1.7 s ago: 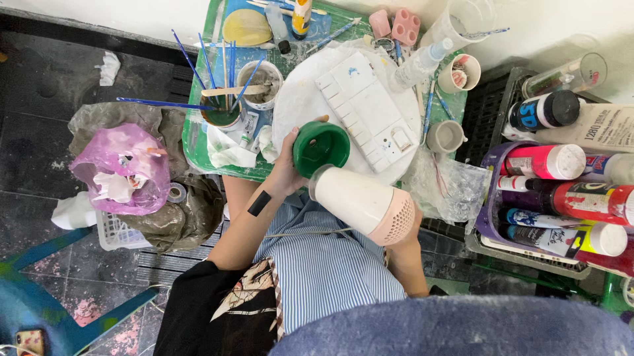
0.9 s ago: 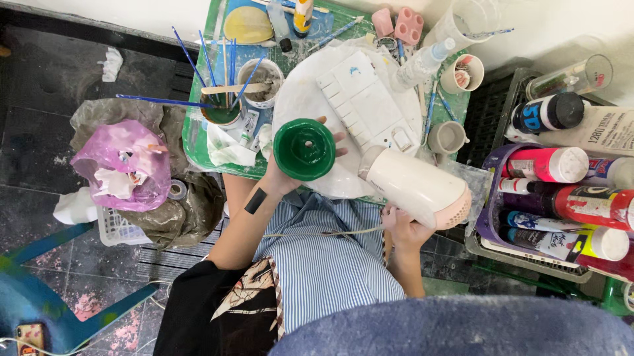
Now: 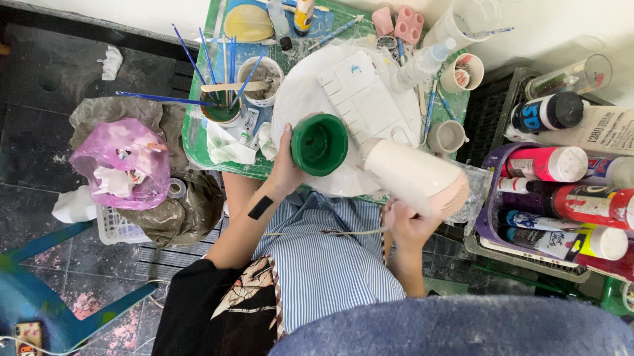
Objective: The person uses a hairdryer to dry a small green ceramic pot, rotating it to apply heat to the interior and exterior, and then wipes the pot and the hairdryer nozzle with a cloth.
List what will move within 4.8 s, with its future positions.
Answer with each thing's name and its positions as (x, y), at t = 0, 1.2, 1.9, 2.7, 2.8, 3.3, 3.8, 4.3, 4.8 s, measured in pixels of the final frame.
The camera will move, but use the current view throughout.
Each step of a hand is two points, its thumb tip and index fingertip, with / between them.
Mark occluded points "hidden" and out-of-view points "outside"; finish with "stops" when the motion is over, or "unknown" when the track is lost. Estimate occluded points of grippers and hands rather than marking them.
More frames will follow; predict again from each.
small green ceramic pot: (319, 144) (321, 140) (317, 125) (314, 143) (315, 147) (317, 141) (325, 139) (329, 130) (322, 125)
white and pink hairdryer: (416, 179) (391, 189) (416, 183) (385, 179) (397, 176) (381, 190) (416, 183) (398, 189) (406, 193)
left hand: (286, 125)/(317, 119) (338, 161)/(320, 132) (291, 108)/(319, 105) (293, 121)/(315, 112) (292, 124)/(316, 114) (291, 121)/(318, 122) (288, 125)/(317, 113) (288, 124)/(315, 107) (331, 145)/(307, 113)
right hand: (402, 196)/(426, 171) (374, 202)/(419, 181) (401, 205)/(426, 180) (385, 194)/(406, 172) (388, 195)/(418, 169) (377, 209)/(404, 180) (404, 207)/(405, 185) (389, 206)/(414, 180) (389, 205)/(410, 180)

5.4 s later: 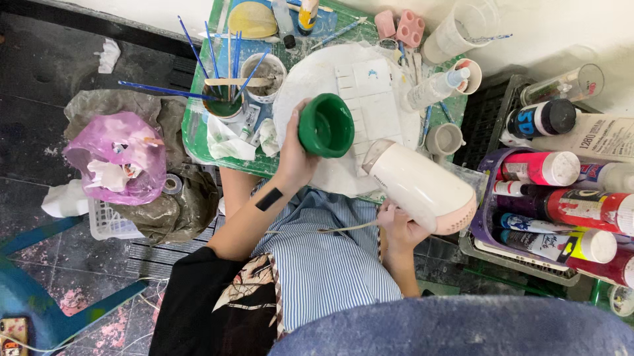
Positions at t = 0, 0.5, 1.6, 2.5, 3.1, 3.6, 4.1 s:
small green ceramic pot: (326, 126) (317, 118) (313, 133) (320, 142) (329, 129) (323, 127) (323, 127)
white and pink hairdryer: (421, 188) (415, 184) (429, 188) (444, 188) (444, 189) (437, 180) (348, 142)
left hand: (292, 111)/(315, 105) (297, 107)/(333, 103) (287, 105)/(308, 114) (288, 103)/(319, 111) (326, 84)/(332, 114) (321, 104)/(306, 119) (297, 158)/(278, 112)
right hand: (402, 202)/(409, 185) (400, 203)/(399, 191) (418, 206)/(416, 184) (432, 209)/(431, 183) (437, 209)/(421, 187) (434, 202)/(412, 187) (373, 159)/(339, 158)

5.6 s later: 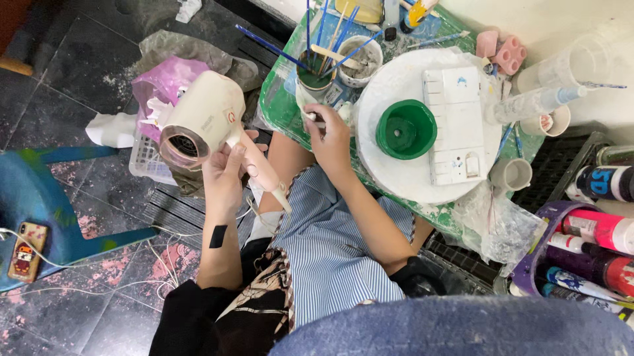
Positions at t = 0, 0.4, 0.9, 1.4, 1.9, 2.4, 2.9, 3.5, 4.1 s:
white and pink hairdryer: (206, 117) (223, 112) (237, 102) (244, 105) (366, 112) (461, 136) (545, 154) (556, 145) (555, 146)
small crumpled paint-stained tissue: (319, 117) (325, 122) (347, 115) stops
left hand: (240, 145)/(245, 130) (253, 139)/(259, 129) (256, 130)/(256, 122) (272, 129)/(279, 127) (361, 149)/(373, 138) (444, 161)/(456, 160) (513, 174)/(524, 185) (529, 163)/(532, 171) (529, 163)/(532, 167)
right hand: (308, 119)/(308, 109) (320, 121)/(320, 113) (312, 129)/(316, 123) (316, 179)/(314, 170) (440, 239)/(440, 221) (553, 290)/(565, 279) unknown

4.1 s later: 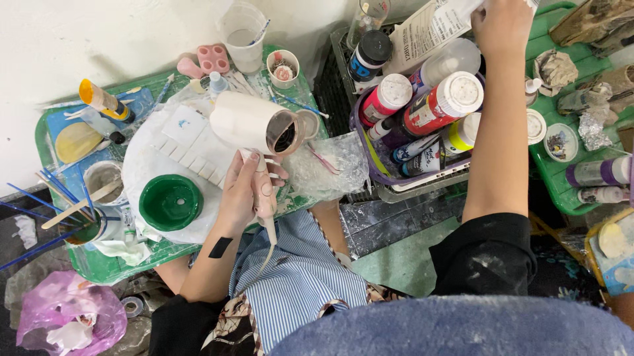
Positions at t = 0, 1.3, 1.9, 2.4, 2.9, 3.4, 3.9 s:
white tissue sheet: hidden (470, 9) (468, 11) (502, 3) (543, 8) (532, 19) (523, 56)
right hand: (485, 18)/(490, 15) (478, 28)/(476, 22) (482, 23)/(488, 20) (529, 10)/(535, 4) outside (535, 49)/(575, 17) (576, 72)/(617, 40)

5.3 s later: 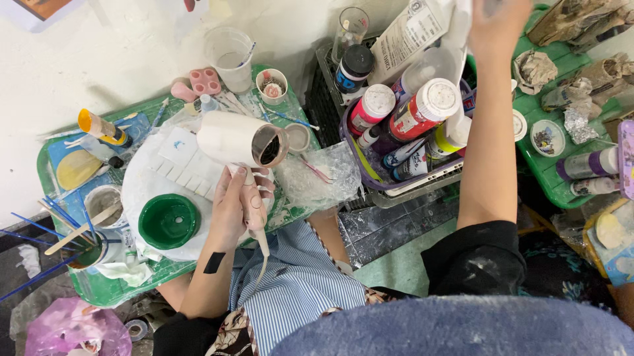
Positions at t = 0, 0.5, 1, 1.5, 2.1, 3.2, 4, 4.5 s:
white and pink hairdryer: (241, 139) (243, 139) (245, 142) (269, 131) (268, 132) (234, 151) (231, 170) (237, 166)
white tissue sheet: (456, 74) (456, 74) (456, 74) (456, 74) (456, 74) (499, 103) (272, 216) (286, 213)
left hand: (240, 168)/(253, 161) (242, 168)/(255, 160) (243, 170)/(257, 163) (261, 159)/(273, 153) (258, 161)/(274, 158) (226, 196)/(235, 173) (232, 207)/(236, 189) (234, 210)/(234, 187)
right hand: (475, 0)/outside (454, 32)/outside (452, 19)/outside (454, 9)/(460, 3) (492, 49)/(480, 26) (484, 131)/(506, 120) (264, 227)/(259, 210) (274, 214)/(267, 203)

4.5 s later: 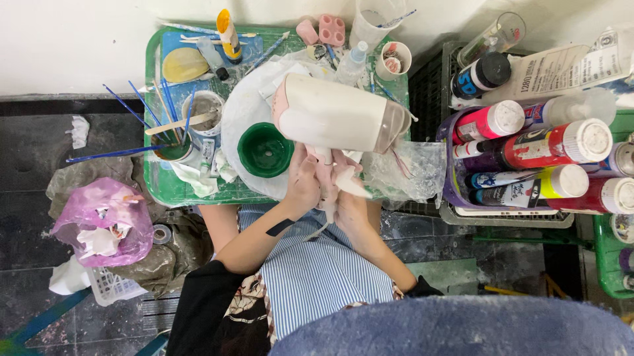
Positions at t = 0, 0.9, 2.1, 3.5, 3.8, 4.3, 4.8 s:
white and pink hairdryer: (335, 114) (331, 117) (306, 112) (297, 110) (301, 113) (312, 120) (308, 113)
white tissue sheet: (349, 180) (331, 199) (317, 186) (346, 185) (334, 192) (327, 182) (328, 181)
left hand: (312, 155)/(319, 133) (308, 147)/(329, 144) (291, 140)/(325, 144) (282, 141)/(317, 149) (284, 143)/(326, 158) (300, 155)/(315, 150) (296, 147)/(312, 146)
right hand: (337, 176)/(333, 163) (329, 206)/(318, 180) (327, 205)/(329, 192) (361, 179)/(361, 173) (347, 188)/(348, 181) (327, 188)/(329, 175) (330, 177)/(328, 171)

